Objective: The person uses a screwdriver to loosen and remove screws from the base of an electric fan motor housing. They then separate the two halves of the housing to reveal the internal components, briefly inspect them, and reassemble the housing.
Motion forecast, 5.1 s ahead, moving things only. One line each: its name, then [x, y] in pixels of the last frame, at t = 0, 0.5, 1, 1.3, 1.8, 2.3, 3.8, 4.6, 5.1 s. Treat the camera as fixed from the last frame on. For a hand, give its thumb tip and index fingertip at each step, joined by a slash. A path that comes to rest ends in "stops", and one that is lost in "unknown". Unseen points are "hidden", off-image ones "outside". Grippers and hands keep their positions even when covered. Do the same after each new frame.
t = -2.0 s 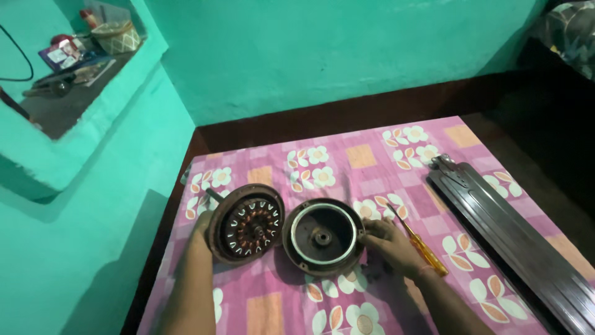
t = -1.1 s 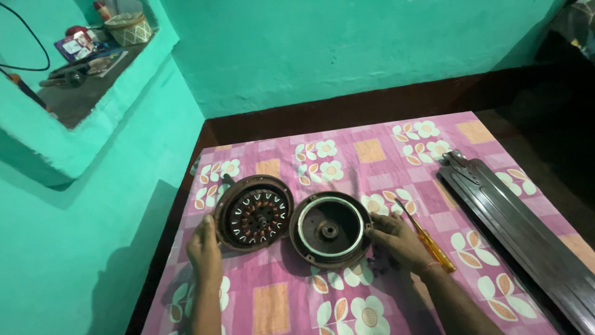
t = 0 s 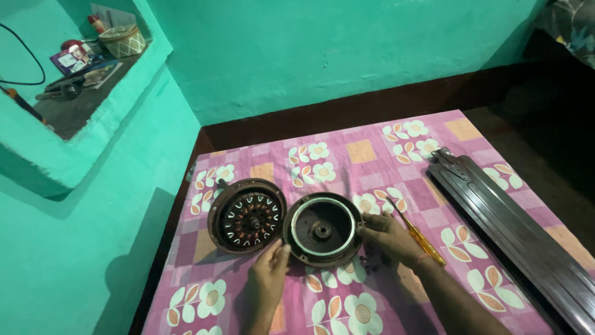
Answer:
fan motor cover with silver rotor ring: [323, 230] [327, 229] [330, 220] [338, 242] [342, 208] [335, 223] stops
left hand: [286, 250]/[280, 242] [295, 242]/[300, 236] [287, 238]/[287, 220] [284, 246]/[291, 234] [297, 218]/[297, 202] [301, 227]/[297, 219] [299, 230]/[298, 223] [257, 253]/[259, 248] [194, 231]/[206, 229]
right hand: [359, 231]/[357, 218] [362, 236]/[359, 221] [368, 228]/[368, 212] [377, 228]/[370, 213] [376, 214]/[380, 204] [374, 224]/[369, 215] [377, 223]/[374, 218] [375, 223]/[370, 215] [376, 222]/[374, 212]

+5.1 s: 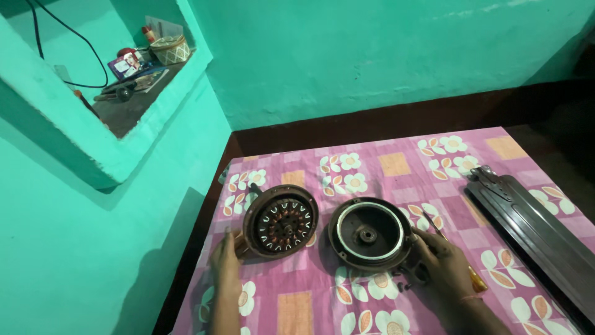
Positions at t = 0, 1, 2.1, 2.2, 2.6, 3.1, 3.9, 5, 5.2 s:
fan motor housing half with stator and shaft: [281, 221] [283, 225] [304, 264] [303, 265] [307, 280] [309, 281] [377, 233] [384, 230] [386, 229]
fan motor cover with silver rotor ring: [368, 234] [371, 237] [373, 242] [374, 240] [371, 236] [369, 237] [378, 247] stops
left hand: [227, 235]/[238, 234] [260, 216]/[276, 220] [293, 237]/[299, 242] [293, 239]/[298, 245] [293, 257]/[298, 259] [297, 268]/[298, 259] [369, 217]/[372, 212] [381, 213]/[382, 210] [381, 213]/[382, 211]
right hand: [412, 241]/[410, 230] [412, 268]/[409, 235] [413, 264]/[414, 240] [415, 252]/[410, 243] [407, 263]/[406, 236] [411, 244]/[407, 237] [421, 241]/[409, 233] [422, 245]/[416, 233] [423, 244]/[416, 232]

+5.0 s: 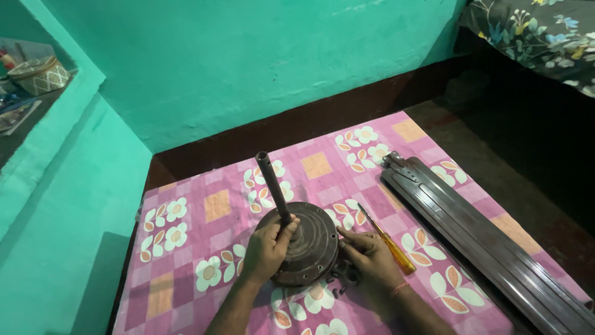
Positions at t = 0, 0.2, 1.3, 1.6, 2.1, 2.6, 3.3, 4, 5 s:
left hand: [294, 224]/[296, 220] [294, 224]/[296, 220] [295, 230]/[297, 224] [296, 230]/[297, 225] [297, 229]/[298, 225] [293, 234]/[285, 221] [258, 246]/[258, 236] [259, 245]/[261, 241] [258, 246]/[261, 242]
right hand: [339, 245]/[333, 233] [340, 243]/[333, 232] [339, 248]/[331, 238] [340, 249]/[333, 238] [338, 249]/[331, 237] [340, 236]/[334, 236] [339, 232]/[337, 243] stops

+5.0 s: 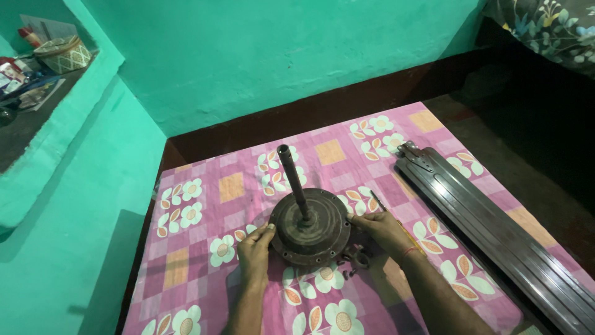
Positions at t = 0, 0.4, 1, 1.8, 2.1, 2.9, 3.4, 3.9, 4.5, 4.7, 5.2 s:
small dark screw: hidden hidden hidden hidden hidden hidden hidden hidden [364, 260] [370, 249] [350, 219]
left hand: [272, 227]/[275, 224] [271, 229]/[271, 224] [264, 236]/[270, 232] [265, 236]/[268, 232] [265, 236]/[271, 232] [264, 236]/[269, 231] [264, 236]/[270, 230] [265, 236]/[269, 230] [265, 237]/[270, 231] [265, 235]/[270, 230] [278, 228]/[276, 218]
right hand: [352, 217]/[349, 228] [359, 212]/[357, 216] [382, 237]/[378, 230] [372, 257]/[365, 245] [377, 244]/[377, 229] [373, 272]/[374, 266] [367, 271]/[367, 265] [368, 273]/[371, 268] [369, 274]/[367, 260] [374, 258]/[369, 243] [352, 225]/[353, 216]

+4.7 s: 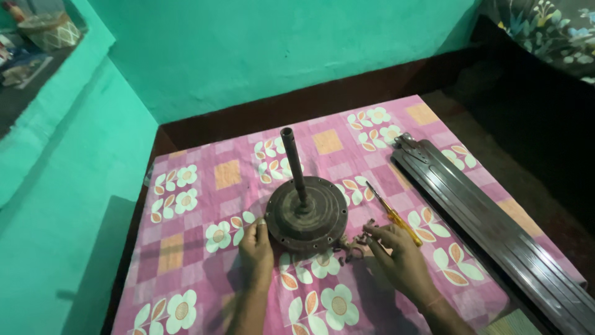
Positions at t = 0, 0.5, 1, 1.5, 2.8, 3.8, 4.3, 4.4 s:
yellow-handled screwdriver: [395, 216] [395, 216] [395, 216] [395, 216] [391, 208] [339, 172] [339, 180] [339, 179]
small dark screw: [365, 234] [347, 205] [343, 209] [341, 207] [348, 207] stops
left hand: [261, 220]/[266, 215] [275, 213]/[273, 203] [284, 206]/[282, 194] [282, 210]/[280, 199] [422, 235]/[425, 227] [344, 173]/[337, 146] [345, 183]/[338, 157] [344, 182]/[337, 157]
right hand: [369, 243]/[365, 229] [348, 211]/[349, 202] [346, 214]/[344, 205] [345, 213]/[342, 203] [353, 220]/[350, 203] [356, 213]/[347, 208] stops

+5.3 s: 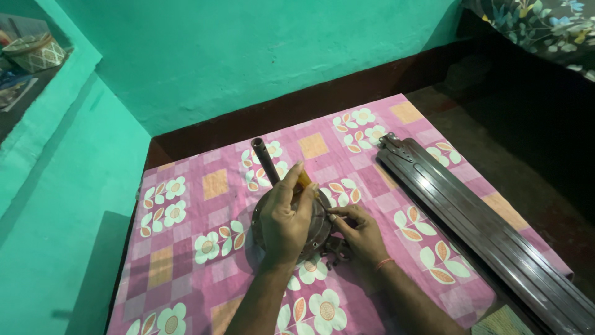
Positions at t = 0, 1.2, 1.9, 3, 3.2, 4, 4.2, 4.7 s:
yellow-handled screwdriver: [309, 185] [315, 180] stops
left hand: [312, 187]/[300, 165] [320, 182]/[314, 158] [316, 183]/[309, 157] [321, 178]/[315, 156] [322, 176]/[316, 152] [320, 177]/[315, 155] [325, 178]/[319, 158] [325, 179]/[313, 154]

